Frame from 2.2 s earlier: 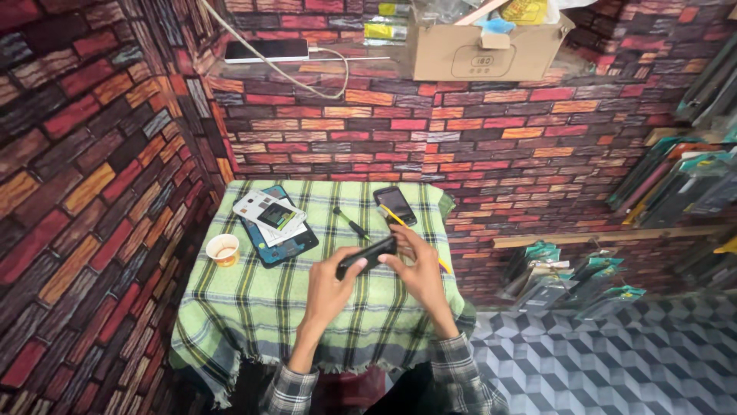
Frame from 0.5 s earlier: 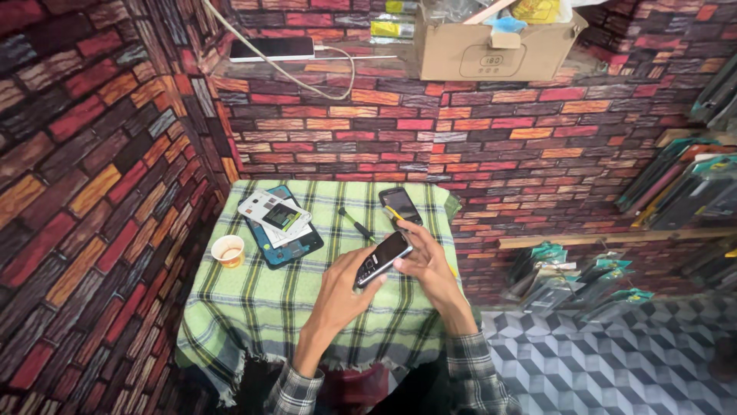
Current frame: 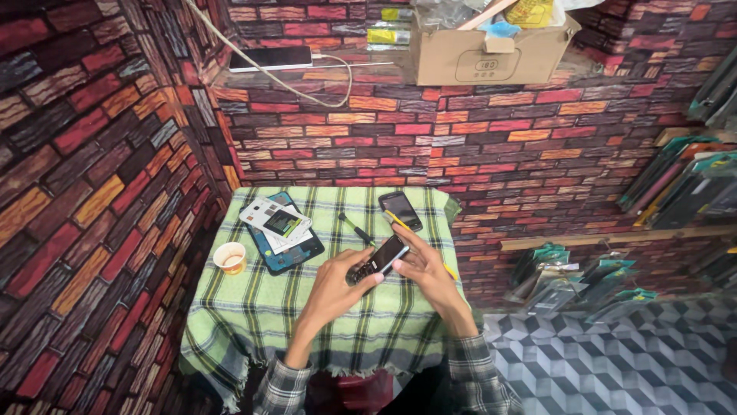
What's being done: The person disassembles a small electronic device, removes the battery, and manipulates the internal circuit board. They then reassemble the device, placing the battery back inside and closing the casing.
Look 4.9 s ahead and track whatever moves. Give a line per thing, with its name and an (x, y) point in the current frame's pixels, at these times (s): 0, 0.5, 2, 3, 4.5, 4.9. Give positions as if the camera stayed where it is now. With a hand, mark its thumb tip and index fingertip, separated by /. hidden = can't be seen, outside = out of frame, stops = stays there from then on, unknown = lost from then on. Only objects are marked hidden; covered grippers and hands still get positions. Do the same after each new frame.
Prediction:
black phone housing with red interior: (379, 263) (384, 259) (382, 269) (386, 265) (395, 255) (397, 255)
phone front cover frame: (377, 259) (381, 255) hidden (381, 255) (391, 254) (393, 255)
left hand: (381, 277)/(372, 248) (383, 266)/(379, 247) (407, 238)/(410, 232) (398, 243)/(401, 223) (402, 264)/(398, 232) (400, 268)/(396, 235)

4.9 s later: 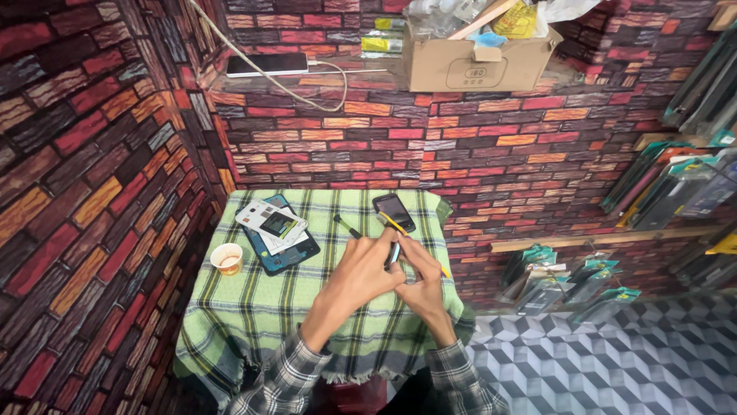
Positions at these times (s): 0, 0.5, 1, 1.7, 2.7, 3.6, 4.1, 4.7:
black phone housing with red interior: (393, 255) (393, 254) (392, 252) (398, 257) (388, 262) (380, 265) (368, 267) (361, 260)
green circuit board with screen and keypad: hidden hidden (387, 250) (382, 252) (369, 245) (341, 247) (355, 228) (360, 212)
phone front cover frame: (389, 254) hidden hidden (353, 242) (330, 234) stops
left hand: (395, 267)/(391, 235) (398, 261)/(404, 229) (376, 226)/(383, 217) (349, 227)/(343, 205) (376, 260)/(378, 237) (328, 241)/(348, 225) (352, 216)/(363, 208) (356, 207)/(362, 199)
right hand: (393, 266)/(398, 235) (386, 272)/(394, 240) (385, 268)/(400, 228) (398, 259)/(406, 238) (394, 266)/(398, 235) (388, 266)/(392, 241) (379, 261)/(381, 238) (375, 209)/(372, 205)

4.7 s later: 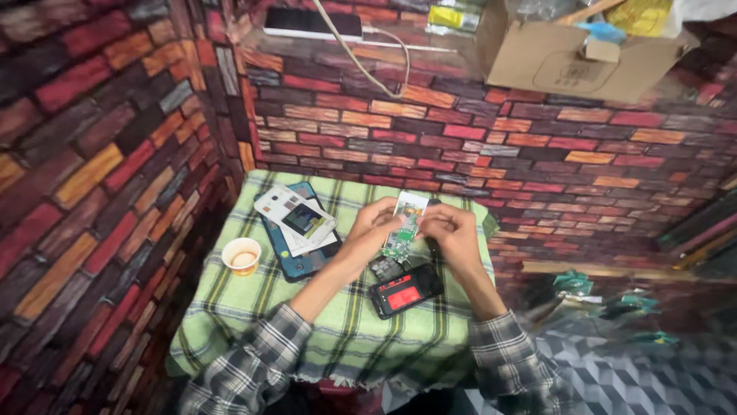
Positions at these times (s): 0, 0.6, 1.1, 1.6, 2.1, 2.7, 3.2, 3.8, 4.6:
green circuit board with screen and keypad: (404, 226) (402, 247) (403, 258) (408, 257) (410, 257) (409, 259) (411, 262) (413, 262) (407, 258)
left hand: (403, 220)/(410, 211) (407, 241)/(407, 236) (407, 246)/(408, 244) (404, 245)/(404, 243) (401, 246)/(407, 239) (405, 246)/(399, 251) (403, 250)/(408, 245) (402, 244)/(409, 236) (401, 241)/(409, 231)
right hand: (422, 224)/(419, 220) (417, 244)/(419, 241) (418, 248)/(418, 250) (422, 247)/(422, 248) (424, 247)/(425, 248) (422, 248)/(422, 250) (419, 251)/(421, 255) (419, 249)/(424, 253) (418, 245)/(417, 250)

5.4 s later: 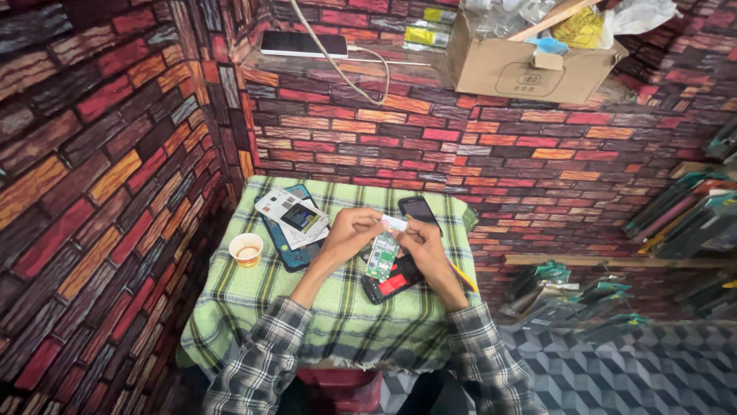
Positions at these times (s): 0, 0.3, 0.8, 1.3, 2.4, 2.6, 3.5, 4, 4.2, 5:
green circuit board with screen and keypad: (386, 248) (386, 247) (386, 241) (392, 250) (402, 273) (402, 273) (405, 265) stops
left hand: (385, 225)/(387, 224) (384, 226)/(386, 224) (385, 238)/(386, 239) (388, 253)/(385, 250) (399, 284)/(393, 280) (401, 285)/(394, 279) (405, 273)/(401, 269) stops
right hand: (396, 235)/(391, 234) (397, 234)/(391, 235) (399, 230)/(394, 232) (416, 253)/(414, 237) (426, 289)/(424, 281) (424, 285)/(423, 278) (423, 280)/(422, 263) (432, 277)/(423, 271) (437, 280)/(422, 270) (437, 283)/(421, 273)

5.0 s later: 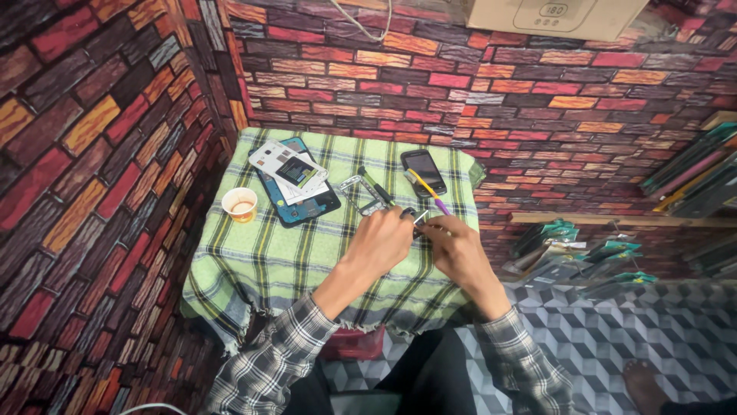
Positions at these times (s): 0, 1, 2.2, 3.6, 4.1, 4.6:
green circuit board with screen and keypad: (409, 220) (408, 220) (400, 216) (410, 224) (398, 232) (392, 233)
left hand: (404, 229)/(401, 229) (406, 229)/(399, 230) (393, 225)/(386, 230) (403, 235)/(401, 234) (405, 252)/(394, 227) (391, 252)/(382, 222)

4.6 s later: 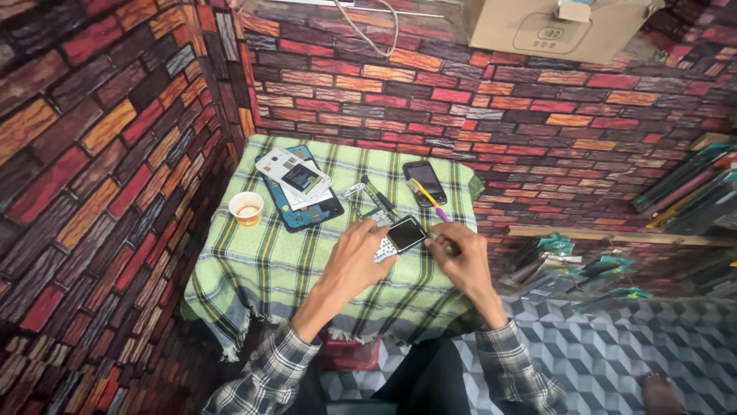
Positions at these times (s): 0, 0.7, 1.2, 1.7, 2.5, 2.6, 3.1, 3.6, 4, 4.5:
black phone housing with red interior: hidden (393, 239) (392, 235) (396, 235) (391, 231) (388, 230) (382, 240) (397, 252) stops
green circuit board with screen and keypad: (396, 240) (390, 235) (399, 240) (401, 240) (408, 239) (410, 237) (422, 230) (415, 220) (407, 203) (413, 209)
left hand: (394, 259)/(387, 229) (384, 259)/(382, 220) (385, 259)/(392, 226) (386, 249)/(389, 236) (384, 260)/(386, 226) (382, 253)/(384, 223) (372, 244)/(373, 227) (383, 259)/(385, 239) (371, 233)/(370, 227) (361, 213)/(362, 184)
right hand: (429, 243)/(433, 228) (414, 240)/(416, 222) (414, 241)/(421, 208) (416, 239)/(422, 221) (420, 234)/(429, 216) (424, 233)/(434, 221) (435, 226)/(444, 219) (428, 217)/(437, 208) (423, 202)/(431, 192) (426, 200)/(437, 180)

